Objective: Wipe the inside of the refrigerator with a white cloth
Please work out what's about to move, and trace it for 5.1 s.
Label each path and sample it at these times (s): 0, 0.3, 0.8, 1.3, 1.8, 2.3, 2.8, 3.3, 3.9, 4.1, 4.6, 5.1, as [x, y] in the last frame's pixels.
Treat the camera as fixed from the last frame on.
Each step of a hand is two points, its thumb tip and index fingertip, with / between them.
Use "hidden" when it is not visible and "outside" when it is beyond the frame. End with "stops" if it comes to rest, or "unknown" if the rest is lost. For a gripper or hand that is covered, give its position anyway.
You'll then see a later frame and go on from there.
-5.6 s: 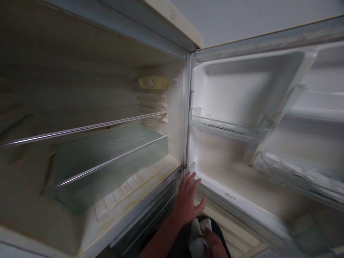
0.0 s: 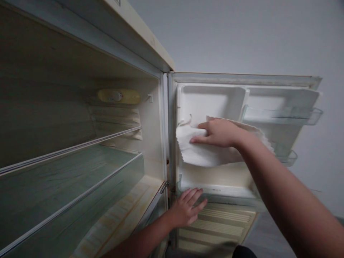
white cloth: [215, 143] [216, 143] [188, 109] [175, 108] [193, 133] [228, 134] [224, 88] [203, 106] [206, 122] [197, 126] [220, 121] [226, 109]
right hand: [192, 141]/[199, 134] [200, 139]/[215, 138] [182, 81]/[183, 85] [175, 124]/[176, 103] [182, 149]/[176, 147] [225, 143]/[221, 122] [218, 101]/[212, 77] [200, 116]/[189, 108] [205, 124]/[202, 122] [192, 126]/[191, 128] [222, 124]/[220, 126] [226, 108]/[227, 108]

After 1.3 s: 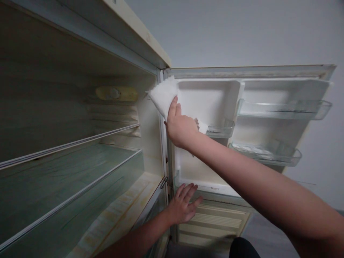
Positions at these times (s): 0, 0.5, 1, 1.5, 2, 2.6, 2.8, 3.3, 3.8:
white cloth: [169, 104] [188, 130] [225, 131] [217, 81] [199, 102] [203, 119] [193, 123] [216, 117] [222, 105]
right hand: [170, 121]/[170, 100] [177, 146]/[171, 144] [221, 140]/[216, 118] [211, 96]/[204, 70] [196, 112]/[186, 104] [202, 121]/[200, 119] [188, 123]/[187, 125] [217, 120]/[216, 123] [222, 103]/[224, 103]

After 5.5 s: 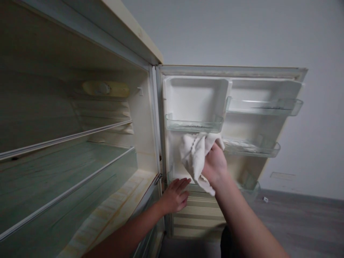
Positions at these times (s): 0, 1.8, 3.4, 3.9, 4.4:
white cloth: [198, 156] [208, 224] hidden hidden hidden
left hand: [186, 199]/[186, 195] [203, 223]/[202, 224] [202, 247]/[192, 242] [193, 245]/[186, 237] [191, 243]/[185, 239]
right hand: [205, 134]/[193, 139] [212, 211]/[208, 213] unknown

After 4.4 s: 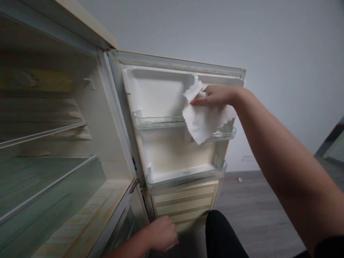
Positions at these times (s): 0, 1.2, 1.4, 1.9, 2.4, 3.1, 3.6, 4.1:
white cloth: hidden [227, 120] [225, 123] [234, 103] [222, 106] [219, 104] [226, 107] [236, 110]
refrigerator door with clear shelves: hidden [189, 127] [190, 127] [189, 126] [183, 122] [185, 123] [188, 125] [191, 128]
left hand: [175, 244]/[169, 242] [173, 208]/[181, 197] [174, 210]/[182, 199] [170, 202]/[177, 192] [168, 200]/[176, 189] [171, 210]/[179, 199] [173, 219]/[182, 208] [173, 207]/[181, 197]

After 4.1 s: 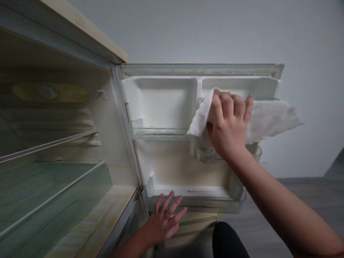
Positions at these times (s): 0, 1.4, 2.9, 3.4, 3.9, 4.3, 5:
white cloth: [250, 120] hidden hidden [309, 185] [245, 144] [205, 142] [229, 137]

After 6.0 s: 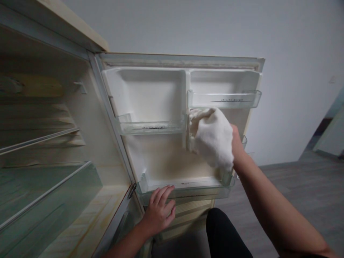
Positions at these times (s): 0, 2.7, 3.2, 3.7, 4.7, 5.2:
white cloth: [212, 136] [278, 135] [210, 123] [154, 177] [160, 158] [164, 165]
refrigerator door with clear shelves: [184, 128] [181, 126] [184, 124] [189, 122] stops
right hand: [203, 136]/[198, 133] [241, 150]/[247, 144] [205, 122]/[203, 117] [160, 179]/[158, 170] [167, 149]/[162, 138] unknown

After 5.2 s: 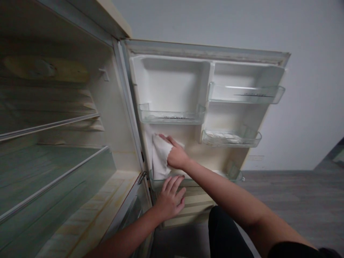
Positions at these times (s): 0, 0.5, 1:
white cloth: [173, 156] [176, 162] [218, 163]

